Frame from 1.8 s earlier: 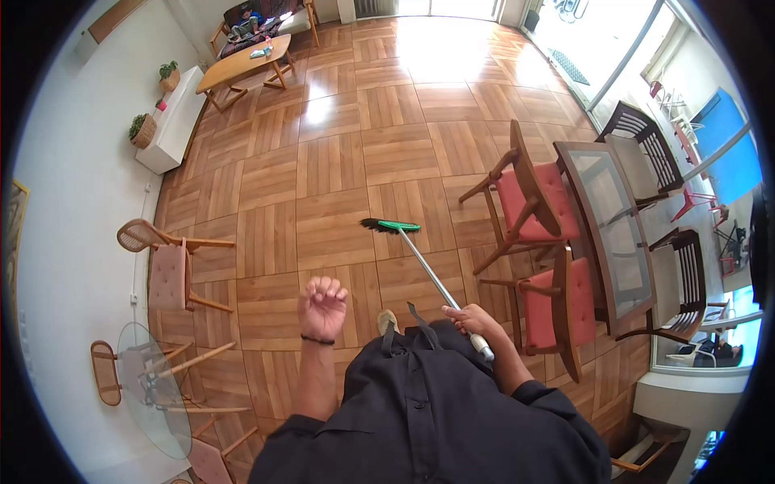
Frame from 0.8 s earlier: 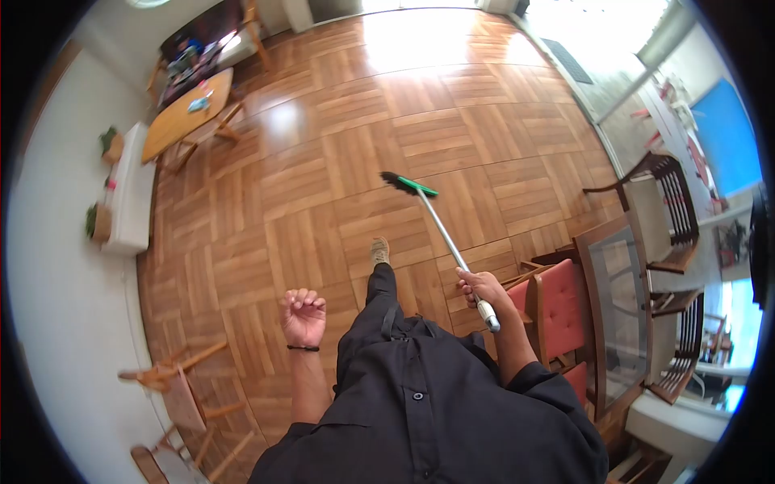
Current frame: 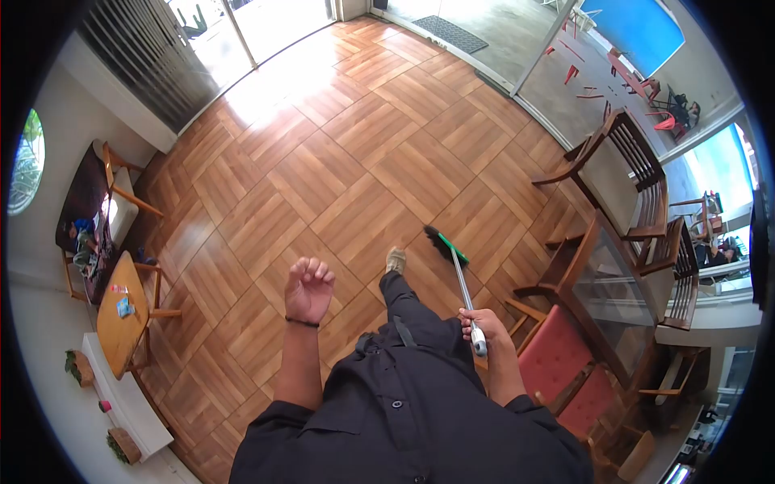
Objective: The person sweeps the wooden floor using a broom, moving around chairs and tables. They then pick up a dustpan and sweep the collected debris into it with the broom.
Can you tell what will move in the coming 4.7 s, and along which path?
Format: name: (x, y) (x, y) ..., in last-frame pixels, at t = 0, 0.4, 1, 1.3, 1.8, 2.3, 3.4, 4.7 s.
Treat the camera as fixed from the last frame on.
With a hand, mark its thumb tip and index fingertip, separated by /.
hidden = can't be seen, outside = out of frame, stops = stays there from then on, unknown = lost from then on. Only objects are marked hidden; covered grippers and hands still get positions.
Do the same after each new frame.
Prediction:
green broom with silver handle: (464, 286) (439, 130) (367, 17) (367, 12) outside outside outside outside
left hand: (296, 263)/(301, 276) (274, 140)/(280, 146) (288, 9)/(289, 13) outside outside outside outside outside
right hand: (462, 307)/(467, 316) (436, 139)/(440, 142) (383, 23)/(380, 24) (372, 14)/(371, 15) outside outside outside outside

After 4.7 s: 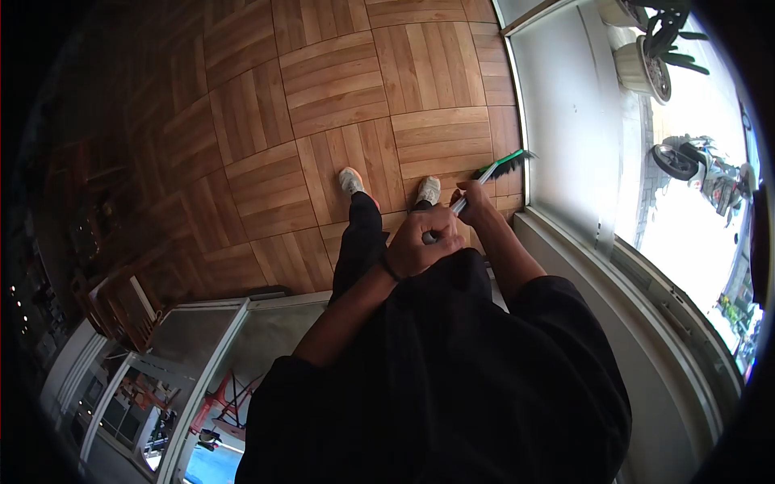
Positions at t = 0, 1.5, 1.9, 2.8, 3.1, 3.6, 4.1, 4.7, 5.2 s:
green broom with silver handle: (482, 179) outside outside (152, 16) (96, 31) outside outside (156, 15) (211, 17)
left hand: (459, 239)/(438, 245) outside/(347, 6) outside (143, 1)/(138, 11) unknown
right hand: (459, 182)/(455, 185) (360, 39)/(360, 39) (231, 17)/(237, 17) (173, 27)/(176, 23) (116, 37)/(118, 34) outside outside outside (201, 3)/(203, 1)

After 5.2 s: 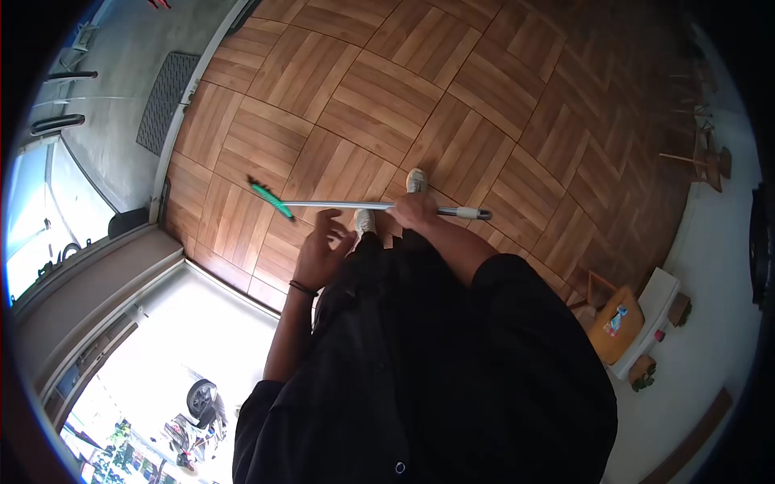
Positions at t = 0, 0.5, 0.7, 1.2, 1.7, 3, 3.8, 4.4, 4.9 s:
green broom with silver handle: (357, 206) (572, 135) (563, 109) (314, 103) (446, 54) outside outside outside outside
left hand: (360, 238)/(347, 217) (330, 222)/(312, 219) (336, 218)/(317, 215) (283, 186)/(270, 189) (239, 173)/(233, 179) (217, 58)/(215, 73) (202, 23)/(200, 34) (173, 21)/(171, 30) outside
right hand: (390, 213)/(404, 212) (585, 150)/(589, 159) (587, 125)/(594, 133) (345, 100)/(358, 102) (489, 64)/(502, 70) outside/(444, 1) outside outside outside

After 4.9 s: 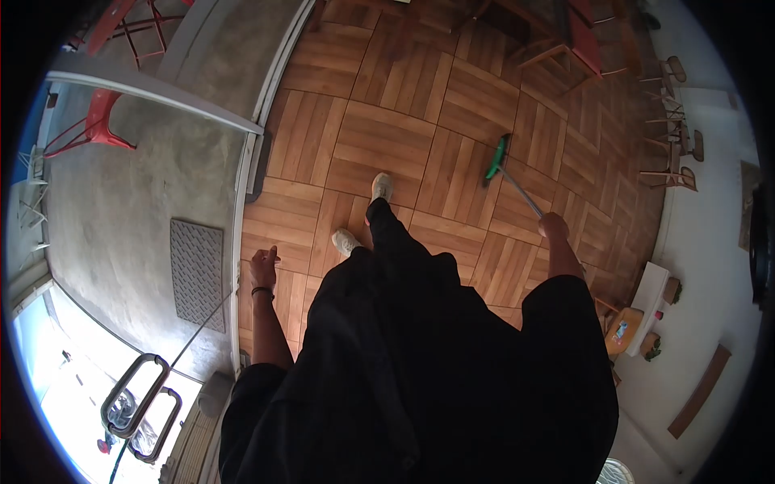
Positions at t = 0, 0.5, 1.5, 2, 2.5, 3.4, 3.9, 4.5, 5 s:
green broom with silver handle: (530, 202) (393, 114) (527, 91) (394, 31) (565, 84) (538, 22) (609, 96) (567, 169) (609, 114)
left hand: (276, 249)/(275, 259) (301, 213)/(302, 224) (295, 99)/(293, 108) (286, 81)/(285, 90) (367, 75)/(366, 85) outside outside (592, 32)/(586, 31) (585, 35)/(579, 34)
right hand: (543, 220)/(545, 224) (423, 124)/(431, 132) (551, 104)/(558, 115) (419, 39)/(424, 48) (583, 97)/(585, 104) (557, 32)/(559, 43) (610, 104)/(607, 114) (573, 172)/(569, 177) (610, 113)/(605, 115)

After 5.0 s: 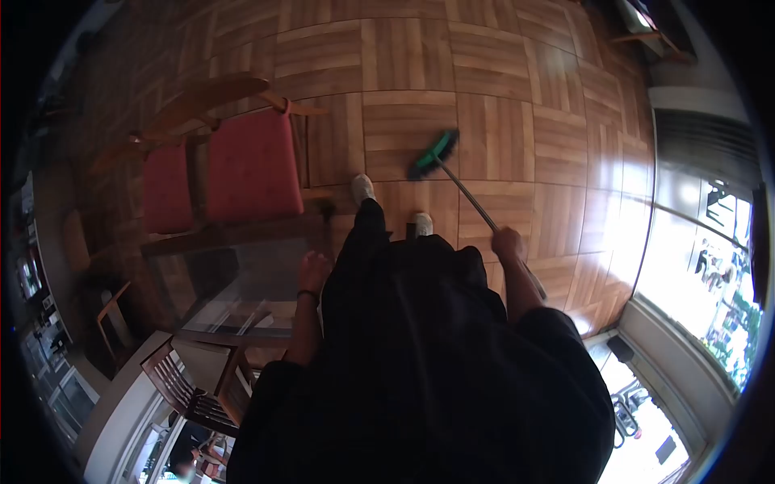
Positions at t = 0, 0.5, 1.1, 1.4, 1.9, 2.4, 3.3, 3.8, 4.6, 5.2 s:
green broom with silver handle: (478, 208) (369, 90) (558, 197) (514, 103) outside (532, 33) outside outside outside outside
left hand: (320, 256)/(313, 251) (248, 203)/(245, 200) (310, 102)/(305, 103) (309, 78)/(303, 81) (300, 108)/(298, 115) (321, 25)/(319, 36) (250, 11)/(252, 20) (289, 12)/(295, 20) outside/(282, 2) outside
right hand: (495, 232)/(500, 238) (397, 110)/(420, 122) (571, 222)/(573, 231) (528, 117)/(531, 123) outside/(428, 3) (565, 39)/(582, 48) outside outside outside outside

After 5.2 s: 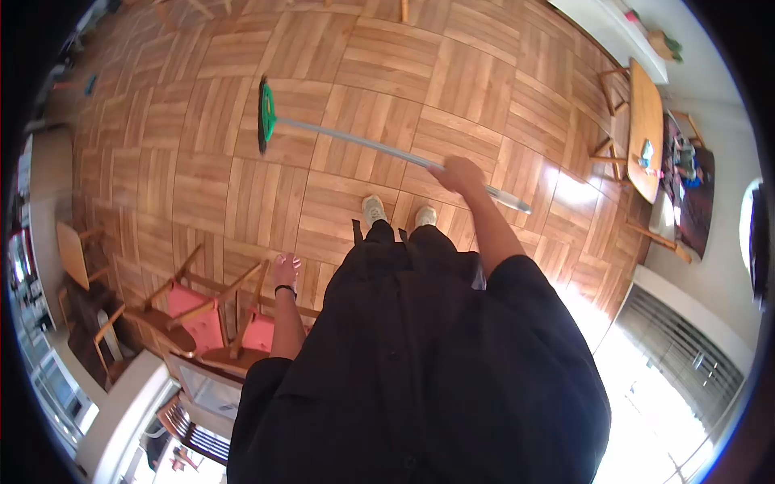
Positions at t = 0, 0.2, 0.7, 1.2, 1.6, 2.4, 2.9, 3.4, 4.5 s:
green broom with silver handle: (390, 150) (469, 182) (591, 214) (512, 105) (371, 29) (604, 75) (532, 12) outside outside
left hand: (291, 251)/(293, 257) (313, 215)/(313, 221) (369, 160)/(366, 168) (351, 208)/(350, 213) (321, 166)/(322, 170) (384, 31)/(382, 37) (397, 75)/(397, 82) (391, 31)/(393, 39) (497, 22)/(499, 31)
right hand: (431, 169)/(450, 177) (527, 219)/(540, 229) (600, 231)/(600, 236) (525, 123)/(527, 126) (400, 34)/(412, 42) (624, 91)/(626, 98) (545, 20)/(546, 25) outside outside

